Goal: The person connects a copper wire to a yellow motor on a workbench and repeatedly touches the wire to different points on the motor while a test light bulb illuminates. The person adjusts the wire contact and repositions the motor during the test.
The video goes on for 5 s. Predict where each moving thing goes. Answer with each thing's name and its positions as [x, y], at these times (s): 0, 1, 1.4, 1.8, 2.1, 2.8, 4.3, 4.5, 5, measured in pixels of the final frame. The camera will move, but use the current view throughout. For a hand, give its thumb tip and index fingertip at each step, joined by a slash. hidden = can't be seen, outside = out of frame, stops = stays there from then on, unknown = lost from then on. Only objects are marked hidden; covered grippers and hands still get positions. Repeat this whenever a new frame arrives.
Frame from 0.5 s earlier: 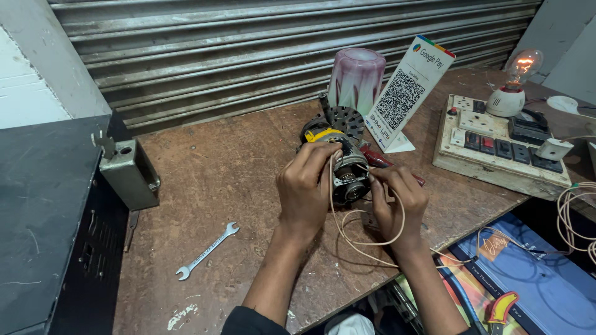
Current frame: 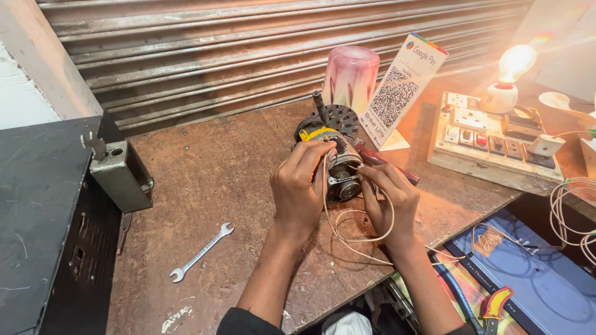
copper-colored test wire: [352, 241] [358, 234] [355, 240] [355, 243] [355, 241] [353, 228] [336, 241] [333, 242] [331, 247]
left hand: [328, 155]/[332, 143] [329, 155]/[330, 145] [329, 153]/[330, 144] [329, 154]/[331, 144] [328, 156]/[330, 147] [327, 155]/[329, 144] [317, 157]/[320, 147] [313, 158]/[317, 148] [313, 158]/[314, 150]
right hand: [363, 177]/[361, 168] [383, 165]/[384, 162] [379, 167]/[379, 163] [371, 170]/[370, 163] [376, 169]/[375, 164] [380, 165]/[379, 161] [366, 173]/[365, 167] [363, 173]/[364, 167] [360, 176]/[358, 170]

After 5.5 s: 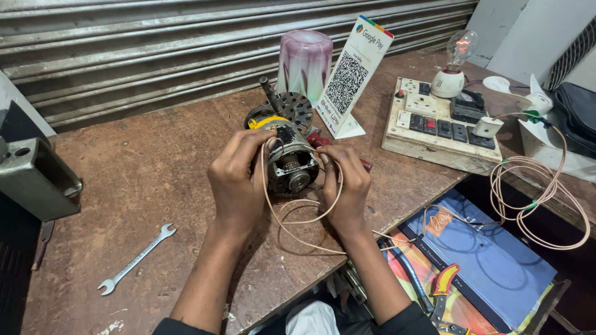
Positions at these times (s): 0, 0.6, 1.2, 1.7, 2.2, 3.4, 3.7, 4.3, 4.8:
copper-colored test wire: [293, 222] [295, 221] [293, 223] [297, 229] [298, 231] [302, 224] [302, 226] [311, 219] [313, 189]
right hand: [326, 157]/[323, 149] [327, 155]/[322, 150] [325, 155]/[321, 151] [318, 161]/[315, 156] [316, 163]/[311, 158] [326, 157]/[321, 151] [326, 156]/[320, 152] [331, 152]/[327, 149] [329, 123]/[325, 120]

